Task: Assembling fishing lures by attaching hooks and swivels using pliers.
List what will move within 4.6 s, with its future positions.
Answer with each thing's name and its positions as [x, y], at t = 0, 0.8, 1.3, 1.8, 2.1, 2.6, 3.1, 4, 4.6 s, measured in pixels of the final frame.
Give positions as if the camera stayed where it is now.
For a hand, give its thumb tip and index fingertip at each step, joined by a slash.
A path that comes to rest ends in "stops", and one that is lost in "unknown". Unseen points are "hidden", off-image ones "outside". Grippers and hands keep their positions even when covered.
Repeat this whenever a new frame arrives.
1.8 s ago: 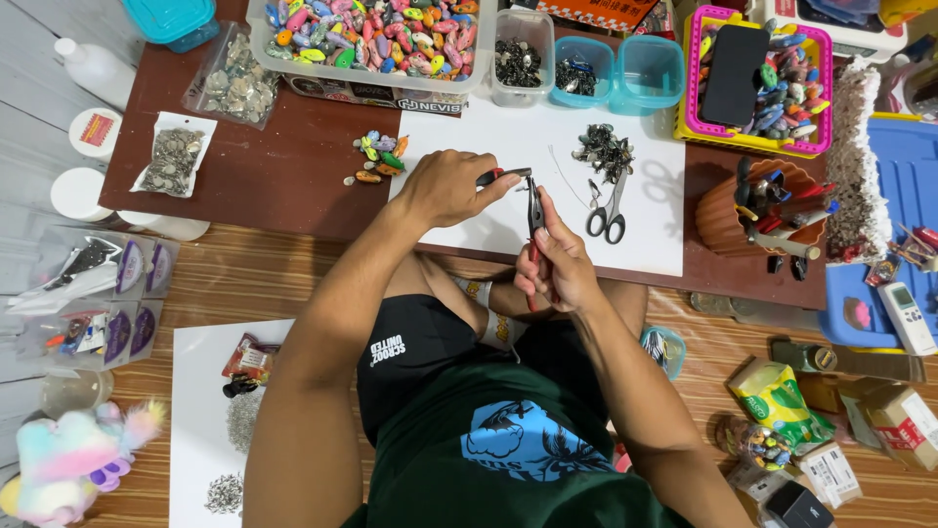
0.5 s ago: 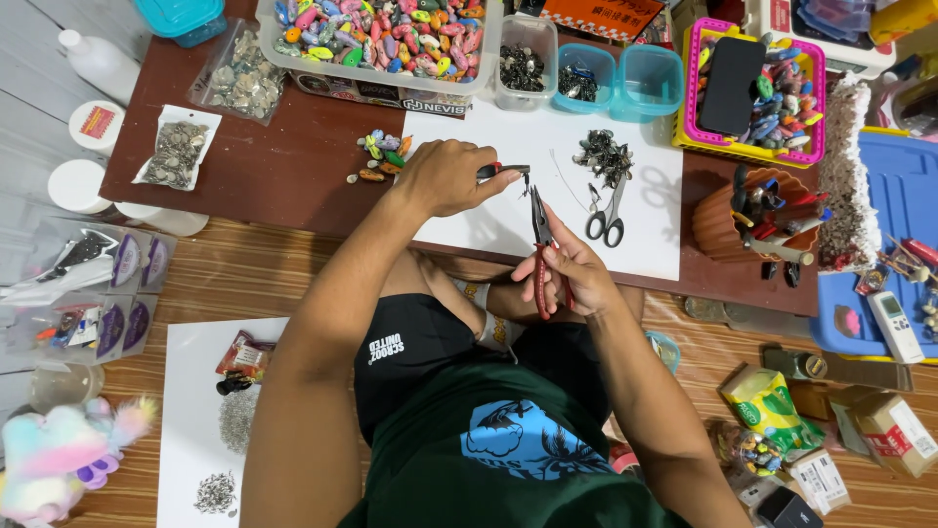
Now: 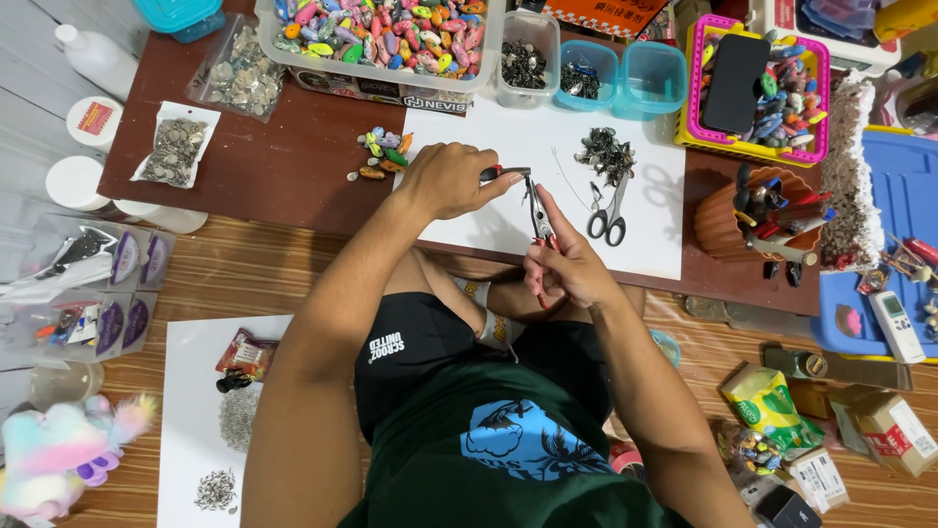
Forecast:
red-handled long-nose pliers: [541, 230] [559, 225] [565, 203] [568, 198] [569, 198] [578, 197] [641, 177] [573, 182] [585, 184]
small red-and-black pliers: [497, 172] [485, 166] [461, 159] [443, 152] [492, 150] [524, 164] stops
dark fishing hook with swivel: [525, 188] [516, 176] [492, 166] hidden hidden hidden hidden hidden hidden
dark fishing hook with swivel: [596, 194] [596, 194] [596, 194] [596, 194] [596, 194] [596, 194] [605, 190] [574, 191] [553, 192]
left hand: [517, 179]/[487, 174] [504, 172]/[476, 172] [481, 159]/[452, 166] [454, 159]/[426, 157] [506, 153]/[501, 150] [528, 165]/[539, 168] [532, 166]/[541, 169] [546, 181]/[538, 178] [549, 180]/[536, 177]
right hand: [533, 249]/[540, 188] [557, 236]/[540, 194] [558, 209]/[550, 182] [563, 206]/[555, 178] [564, 208]/[557, 180] [571, 206]/[562, 186] [613, 182]/[616, 170] [553, 189]/[547, 192] [561, 198]/[560, 189]

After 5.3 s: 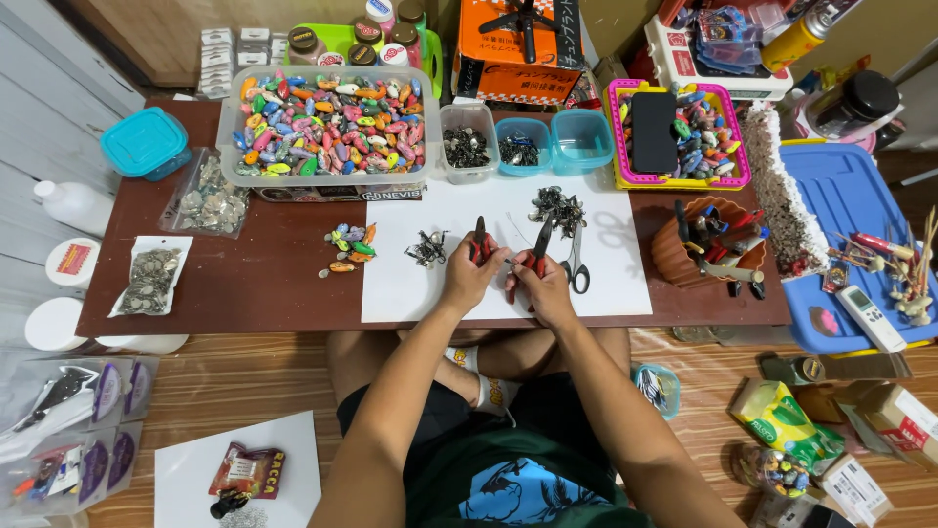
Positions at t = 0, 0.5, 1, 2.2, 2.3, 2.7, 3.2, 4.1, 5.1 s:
red-handled long-nose pliers: [539, 251] [541, 254] [541, 252] [564, 253] [572, 256] [576, 265] [573, 264] [562, 258] [502, 291]
small red-and-black pliers: [479, 243] [478, 243] [482, 243] [490, 239] [491, 242] [495, 246] [498, 251] [489, 247] [464, 239]
dark fishing hook with swivel: [509, 261] [507, 262] [510, 261] [530, 253] [536, 250] [536, 247] [532, 249] [523, 250] [493, 244]
left hand: [506, 251]/[493, 250] [506, 249]/[493, 249] [508, 251]/[495, 247] [503, 242]/[503, 251] [504, 246]/[498, 253] [513, 250]/[493, 258] [517, 256]/[490, 263] [512, 251]/[483, 258] [483, 245]/[453, 245]
right hand: [517, 265]/[515, 262] [515, 267]/[514, 266] [520, 262]/[517, 265] [539, 258]/[539, 261] [545, 256]/[544, 260] [547, 260]/[550, 258] [539, 263]/[544, 262] [535, 261]/[536, 259] [499, 309]/[510, 255]

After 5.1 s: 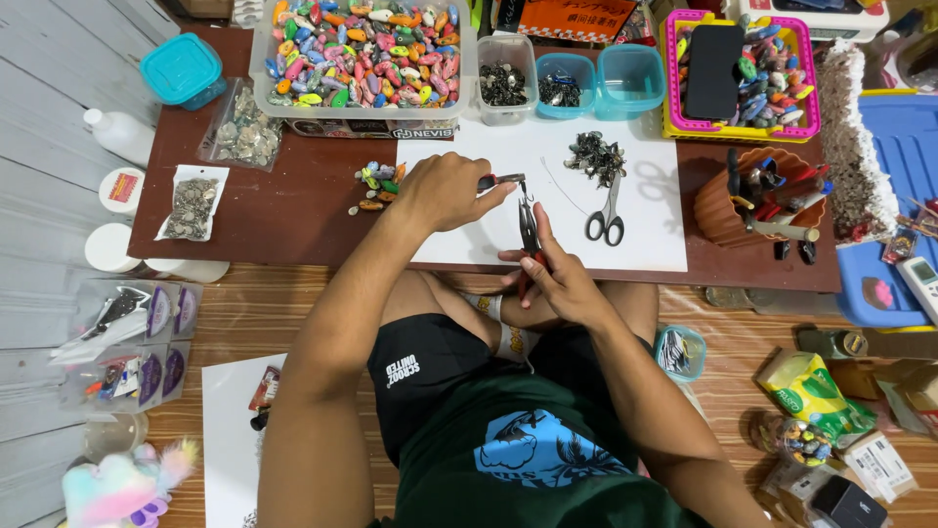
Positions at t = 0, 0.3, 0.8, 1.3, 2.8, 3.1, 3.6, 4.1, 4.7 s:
red-handled long-nose pliers: [529, 241] [529, 239] [530, 234] [529, 236] [553, 225] [550, 226] [566, 182] [560, 183] [551, 193]
small red-and-black pliers: [492, 182] [492, 188] [492, 191] [489, 189] [481, 190] [476, 192] [437, 194] [464, 181] [493, 192]
dark fishing hook with swivel: [523, 189] [523, 194] [522, 197] [521, 197] [513, 206] [509, 208] hidden hidden hidden
left hand: [512, 189]/[481, 188] [512, 195]/[481, 194] [510, 199]/[480, 196] [506, 197]/[479, 197] [498, 200]/[472, 192] [496, 201]/[470, 195] [456, 194]/[431, 197] [482, 187]/[475, 186] [504, 199]/[507, 199]
right hand: [524, 259]/[541, 202] [524, 256]/[541, 201] [531, 245]/[537, 202] [535, 241]/[532, 200] [544, 237]/[528, 202] [537, 235]/[524, 200] [554, 198]/[547, 186] [553, 215]/[550, 193] [548, 215]/[548, 193]

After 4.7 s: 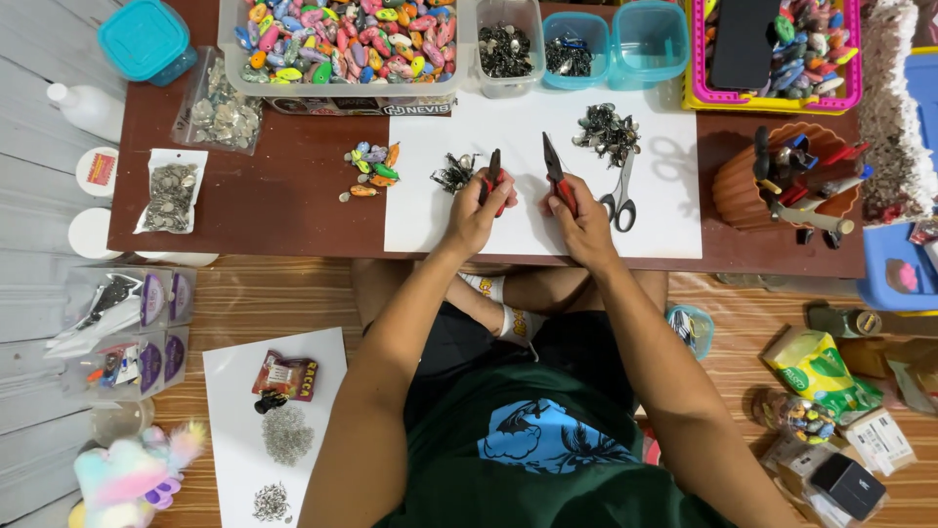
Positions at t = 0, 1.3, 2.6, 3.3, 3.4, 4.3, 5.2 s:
red-handled long-nose pliers: [557, 176] [600, 166] [636, 177] [632, 176] [634, 177] [583, 209] [563, 221]
small red-and-black pliers: [494, 176] [522, 149] [602, 108] [592, 128] [594, 132] [508, 186] [517, 182]
left hand: [506, 184]/[509, 183] [541, 154]/[533, 155] [610, 117]/[601, 118] [593, 141]/[590, 131] [592, 142]/[590, 132] [534, 199]/[525, 196] [537, 195]/[534, 189]
right hand: [553, 200]/[553, 176] [574, 194]/[571, 190] [603, 190]/[603, 182] [602, 190]/[602, 180] [602, 190]/[602, 181] [566, 197]/[571, 189] [553, 220]/[552, 210]

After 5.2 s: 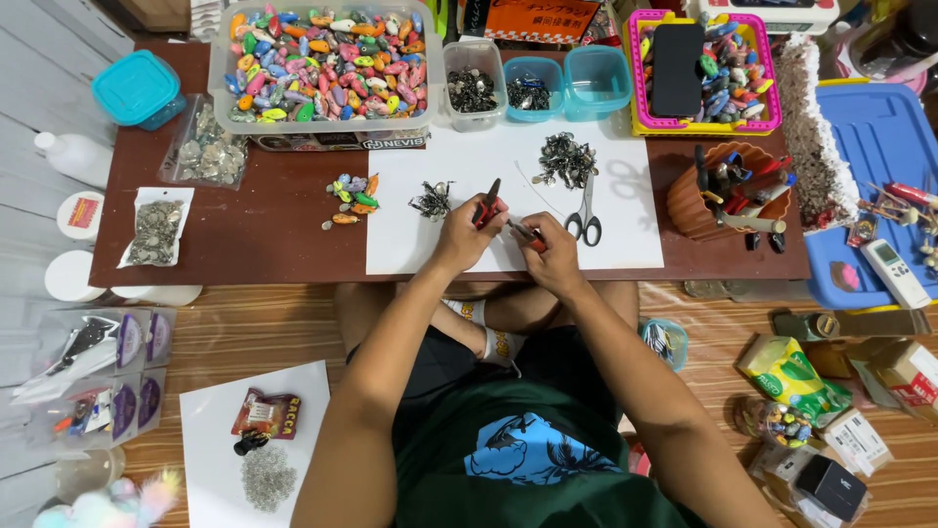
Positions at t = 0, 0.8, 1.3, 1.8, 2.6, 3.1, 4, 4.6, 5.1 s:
red-handled long-nose pliers: [532, 239] [580, 226] [579, 225] [575, 220] [501, 241] [501, 232] [504, 234] [506, 247] [509, 239]
small red-and-black pliers: [487, 205] [491, 215] [492, 214] [491, 211] [459, 183] [463, 190] [463, 195] [457, 187] [463, 193]
dark fishing hook with swivel: [507, 220] [528, 210] [526, 211] [524, 210] [493, 190] [492, 190] [492, 197] [489, 190] [495, 196]
left hand: [506, 216]/[503, 211] [506, 220]/[483, 225] [505, 219]/[490, 220] [504, 216]/[483, 220] [476, 186]/[448, 191] [481, 193]/[454, 199] [480, 196]/[459, 204] [474, 190]/[452, 195] [481, 197]/[455, 203]
right hand: [523, 239]/[521, 229] [535, 219]/[538, 219] [534, 218]/[538, 218] [532, 217]/[536, 216] [500, 265]/[510, 213] [499, 252]/[513, 200] [511, 242]/[508, 201] [507, 264]/[515, 217] [510, 251]/[513, 205]

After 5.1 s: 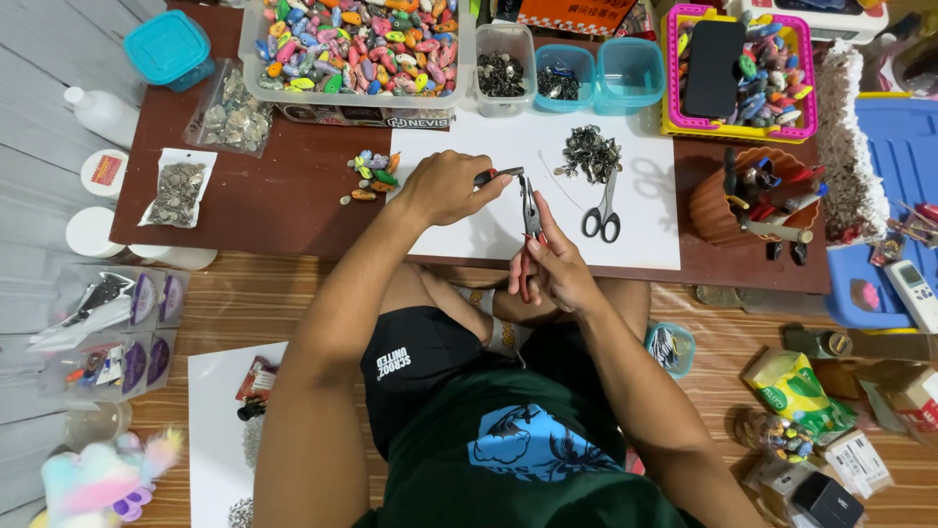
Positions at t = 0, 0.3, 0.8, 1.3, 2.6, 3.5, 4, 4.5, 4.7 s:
red-handled long-nose pliers: [532, 227] [534, 226] [523, 239] [550, 204] [564, 215] [560, 225] [566, 229] stops
small red-and-black pliers: [490, 176] [489, 179] [478, 169] [488, 180] [489, 195] [493, 209] [503, 216] stops
dark fishing hook with swivel: [522, 182] [518, 179] [509, 169] [522, 187] [516, 198] [518, 205] [523, 210] stops
left hand: [509, 182]/[480, 186] [507, 182]/[477, 189] [495, 169]/[472, 175] [505, 180]/[482, 188] [509, 207]/[516, 189] [509, 214]/[514, 194] [515, 221]/[518, 196] stops
right hand: [533, 239]/[539, 192] [521, 253]/[530, 188] [517, 261]/[528, 201] [523, 216]/[523, 203] [562, 233]/[557, 203] [557, 241]/[549, 211] [561, 243]/[550, 216] stops

